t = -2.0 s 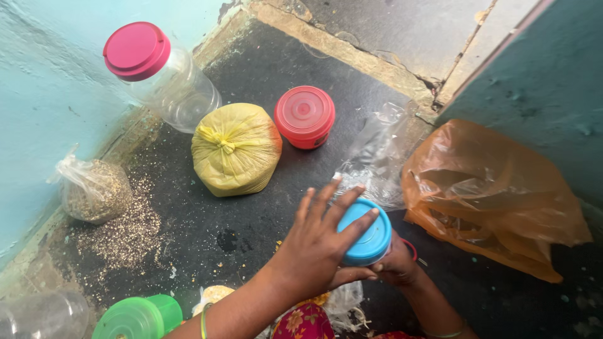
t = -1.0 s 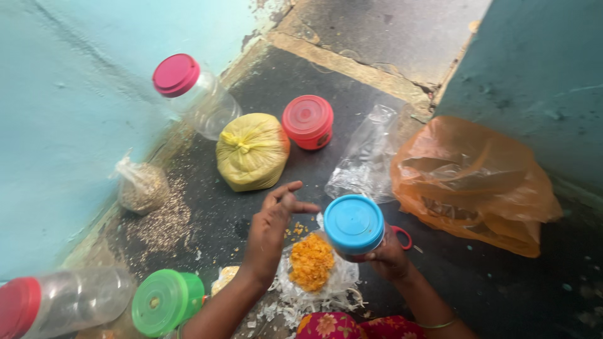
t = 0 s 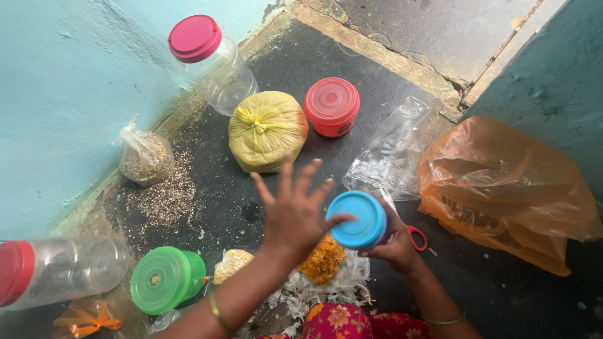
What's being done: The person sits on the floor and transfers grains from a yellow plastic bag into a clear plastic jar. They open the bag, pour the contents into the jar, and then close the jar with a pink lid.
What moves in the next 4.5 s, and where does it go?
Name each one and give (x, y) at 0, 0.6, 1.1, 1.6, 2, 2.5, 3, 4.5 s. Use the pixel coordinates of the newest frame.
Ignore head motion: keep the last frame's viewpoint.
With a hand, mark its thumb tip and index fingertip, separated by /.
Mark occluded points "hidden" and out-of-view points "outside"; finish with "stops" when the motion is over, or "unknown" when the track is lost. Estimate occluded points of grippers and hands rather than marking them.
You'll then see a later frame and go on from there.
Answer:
small maroon container with blue lid: (358, 222) (346, 225) (347, 235) (340, 204) (345, 211) (362, 192) (362, 197) outside
red lidded plastic tub: (332, 107) (332, 107) (332, 107) (332, 107) (332, 107) (332, 107) (307, 100) hidden
left hand: (355, 217)/(326, 182) (353, 260)/(333, 193) (356, 264)/(352, 207) (362, 213)/(348, 184) (365, 223)/(362, 207) (312, 127)/(297, 125) (310, 113)/(306, 123) outside/(556, 260)
right hand: (361, 257)/(369, 194) (348, 255)/(350, 203) (369, 215)/(336, 214) (366, 197)/(340, 191) (356, 199)/(336, 196) (392, 180)/(365, 177) (394, 183)/(366, 182) unknown

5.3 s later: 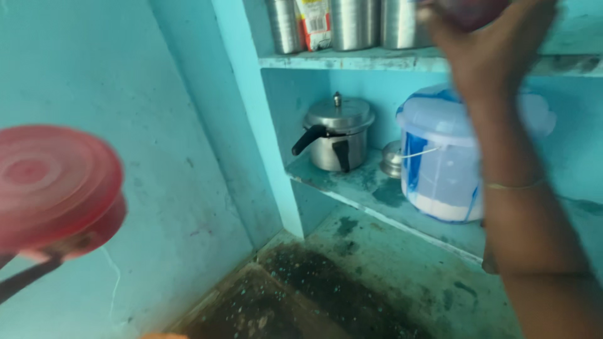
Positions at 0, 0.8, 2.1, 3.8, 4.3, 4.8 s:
small maroon container with blue lid: (469, 11) (486, 17) (486, 17) hidden hidden hidden
red lidded plastic tub: (55, 193) (155, 178) outside outside stops
left hand: (37, 207)/(54, 190) (89, 188)/(126, 189) (113, 178)/(120, 183) (431, 69)/(433, 37) (426, 69)/(428, 36) (422, 68)/(427, 36)
right hand: (431, 38)/outside (273, 183)/(278, 94) outside unknown

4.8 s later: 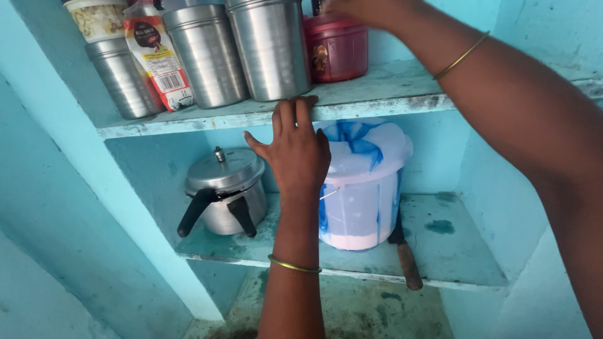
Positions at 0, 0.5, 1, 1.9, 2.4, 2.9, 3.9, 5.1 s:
left hand: (310, 135)/(307, 101) (313, 137)/(308, 102) (311, 139)/(308, 102) (310, 145)/(312, 100) (210, 278)/(186, 231) outside unknown

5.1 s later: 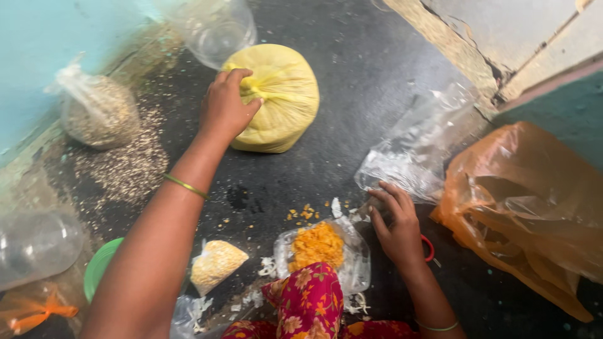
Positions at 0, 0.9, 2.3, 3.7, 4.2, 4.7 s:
yellow plastic bag of grain: (271, 98) (282, 97) (297, 106) (354, 121) stops
left hand: (260, 101)/(248, 74) (250, 99)/(250, 91) (193, 154)/(192, 142) (161, 76)/(125, 33) unknown
right hand: (371, 209)/(371, 192) (378, 222)/(377, 210) (281, 114)/(283, 92) (329, 127)/(326, 115) (345, 121)/(340, 120) (341, 123)/(336, 119)

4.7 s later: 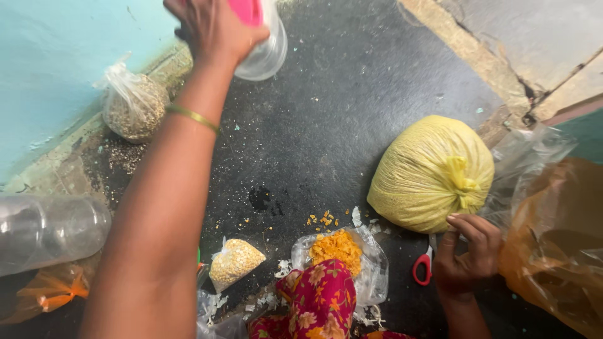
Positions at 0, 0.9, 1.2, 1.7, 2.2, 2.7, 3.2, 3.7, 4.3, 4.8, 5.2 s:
large clear plastic jar: hidden (427, 291) (427, 302) (413, 292) (436, 305) (454, 334) outside outside outside (425, 272) (465, 313)
pink jar lid: hidden (320, 231) (393, 304) (293, 251) (355, 289) (409, 324) (305, 238) outside (240, 228) (223, 227) (249, 306)
right hand: (454, 222)/(451, 218) outside/(508, 255) (505, 294)/(421, 254) outside/(442, 257) (512, 336)/(454, 249) (522, 336)/(445, 248) outside (547, 327)/(430, 253) outside/(535, 313) outside/(474, 265) outside/(481, 254)

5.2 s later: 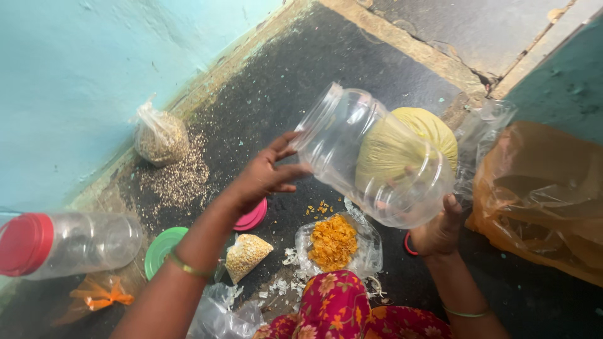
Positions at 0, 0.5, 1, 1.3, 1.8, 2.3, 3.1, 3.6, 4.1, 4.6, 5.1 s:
yellow plastic bag of grain: (408, 153) (408, 153) (408, 153) (408, 153) (413, 168) (413, 163) (413, 160) (425, 161) (432, 172) (455, 168) (459, 169)
large clear plastic jar: (375, 156) (287, 150) (294, 142) stops
left hand: (303, 166)/(293, 136) (284, 171)/(269, 157) (289, 181)/(275, 149) (362, 193)/(364, 177) (375, 214)/(384, 197) (376, 229)/(390, 203) (394, 225)/(408, 192) (402, 226)/(409, 197) (389, 197)/(389, 184) (398, 205)/(408, 193) (422, 207)/(422, 183)
right hand: (450, 199)/(427, 161) (450, 191)/(454, 178) (428, 203)/(436, 182) (420, 203)/(423, 174) (431, 195)/(432, 187) (423, 188)/(432, 173) (443, 189)/(446, 188) (435, 209)/(438, 206) (455, 196)/(454, 190) (437, 194)/(441, 184) (440, 194)/(442, 185)

